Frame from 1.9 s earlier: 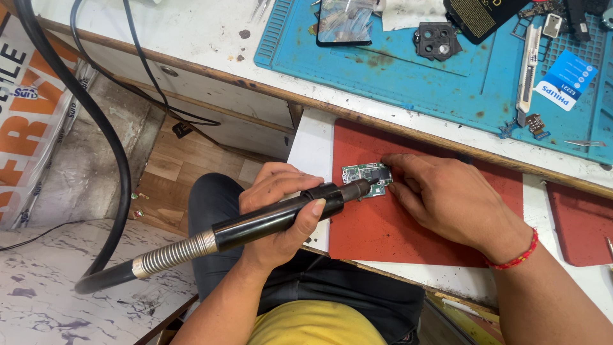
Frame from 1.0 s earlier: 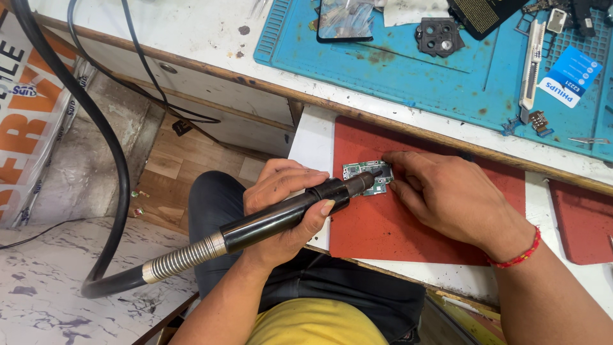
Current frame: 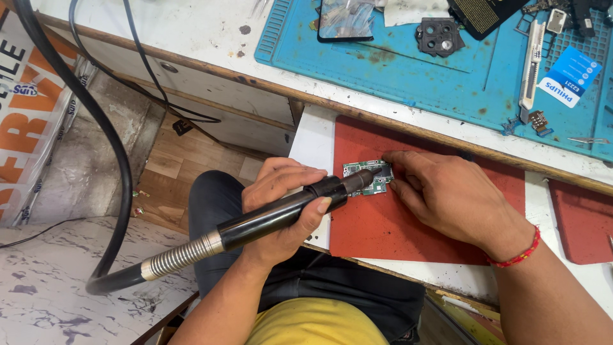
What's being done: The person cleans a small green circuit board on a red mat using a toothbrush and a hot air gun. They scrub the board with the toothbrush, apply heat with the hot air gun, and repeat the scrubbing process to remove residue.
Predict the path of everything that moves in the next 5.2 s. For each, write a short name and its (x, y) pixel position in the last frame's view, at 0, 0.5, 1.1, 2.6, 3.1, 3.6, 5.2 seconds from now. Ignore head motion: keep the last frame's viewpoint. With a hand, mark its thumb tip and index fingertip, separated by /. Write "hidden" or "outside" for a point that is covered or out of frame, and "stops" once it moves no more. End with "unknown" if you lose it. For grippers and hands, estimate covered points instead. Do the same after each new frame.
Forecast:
black hot air gun: (273, 217) (278, 218) (290, 219) (280, 225) (281, 224) (266, 211) (281, 222)
left hand: (329, 202)/(321, 177) (335, 207)/(325, 178) (348, 218)/(337, 181) (340, 217)/(332, 190) (338, 213)/(331, 187) (321, 196)/(311, 175) (339, 216)/(333, 191)

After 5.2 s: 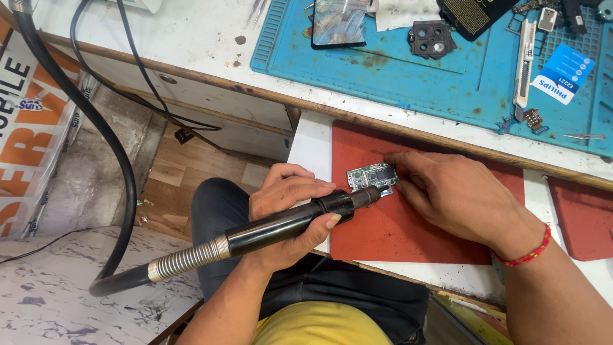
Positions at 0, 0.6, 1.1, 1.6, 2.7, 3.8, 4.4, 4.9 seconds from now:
black hot air gun: (282, 226) (285, 228) (284, 226) (283, 229) (282, 229) (283, 229) (271, 218) (270, 226)
left hand: (338, 218)/(332, 193) (342, 224)/(336, 198) (340, 221)/(332, 194) (342, 224)/(333, 196) (336, 220)/(330, 193) (337, 222)/(330, 196) (326, 207)/(317, 184) (323, 211)/(318, 187)

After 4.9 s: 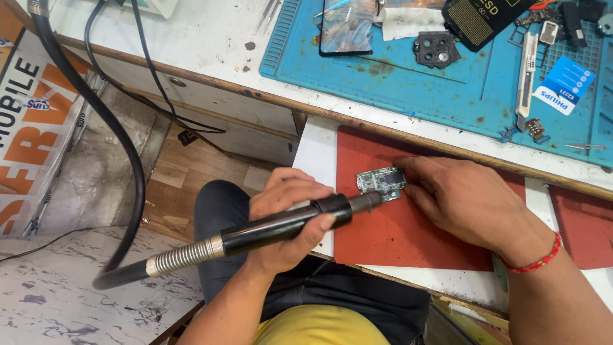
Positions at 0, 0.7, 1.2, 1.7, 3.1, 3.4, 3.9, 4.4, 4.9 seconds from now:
black hot air gun: (278, 226) (279, 221) (274, 220) (266, 211) (261, 211) (259, 210) (273, 212) (272, 216) (302, 258)
small green circuit board: (381, 183) (386, 181) (387, 182) (387, 182) (384, 183) (385, 183) (386, 184) (385, 183) (383, 197)
left hand: (330, 213)/(325, 189) (330, 207)/(323, 186) (327, 209)/(322, 189) (318, 196)/(314, 181) (311, 196)/(309, 182) (309, 187)/(303, 173) (326, 195)/(318, 180) (324, 202)/(317, 183) (361, 250)/(345, 207)
right hand: (407, 190)/(398, 161) (409, 190)/(400, 158) (401, 204)/(392, 161) (399, 201)/(391, 160) (397, 201)/(389, 161) (398, 201)/(390, 161) (397, 201)/(391, 161) (398, 203)/(391, 163) (370, 246)/(362, 192)

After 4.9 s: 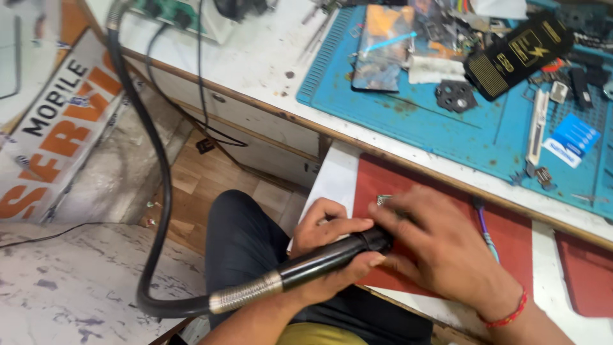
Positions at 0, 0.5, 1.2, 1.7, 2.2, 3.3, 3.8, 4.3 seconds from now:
black hot air gun: (324, 261) (259, 139) outside outside stops
small green circuit board: (385, 201) (385, 201) (385, 201) (416, 210) (392, 211) stops
purple and green toothbrush: (486, 233) (486, 233) (486, 233) (486, 233) (397, 244) (419, 238) (404, 233) (413, 224)
left hand: (373, 261)/(360, 220) (215, 156)/(237, 139) (205, 44)/(235, 64) (408, 240)/(401, 188) (386, 242)/(372, 203) (387, 238)/(372, 205) (384, 233)/(369, 200) (383, 233)/(368, 202)
right hand: (380, 259)/(379, 207) (435, 222)/(490, 175) (418, 219)/(432, 175) (512, 265)/(539, 249) (432, 290)/(416, 238) (439, 288)/(427, 237) (440, 278)/(417, 234) (442, 271)/(421, 230)

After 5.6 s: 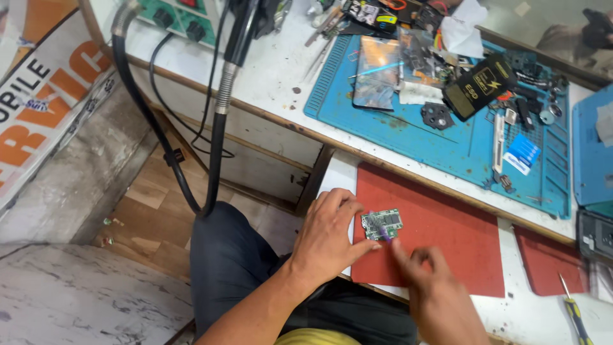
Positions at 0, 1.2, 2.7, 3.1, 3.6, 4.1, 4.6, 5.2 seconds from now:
purple and green toothbrush: (388, 239) (396, 242) (413, 235) (398, 226) (394, 239) (404, 237) (405, 230) (383, 242)
right hand: (414, 277)/(396, 238) (424, 279)/(408, 241) (432, 282)/(421, 239) (416, 279)/(402, 236) (417, 276)/(404, 236) (424, 282)/(409, 242) (418, 277)/(404, 235) (411, 285)/(396, 245)

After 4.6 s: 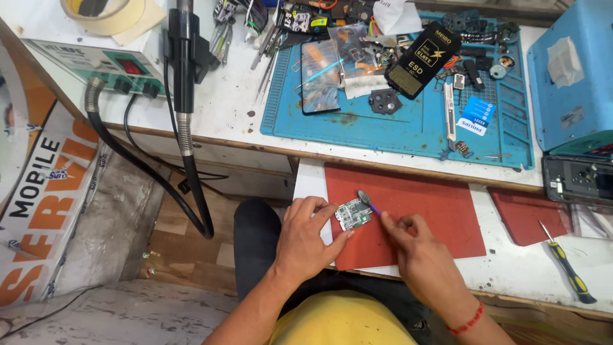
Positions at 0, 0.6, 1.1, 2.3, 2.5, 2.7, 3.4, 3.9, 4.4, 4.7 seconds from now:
purple and green toothbrush: (376, 211) (355, 228) (372, 218) (353, 207) (369, 226) (370, 216) (380, 203) (362, 210) (390, 206) (371, 233)
right hand: (398, 251)/(377, 216) (389, 260)/(369, 227) (394, 257)/(376, 220) (388, 251)/(367, 217) (392, 252)/(377, 219) (399, 246)/(381, 212) (401, 245)/(382, 209) (393, 251)/(374, 218) (412, 248)/(391, 213) (405, 267)/(383, 230)

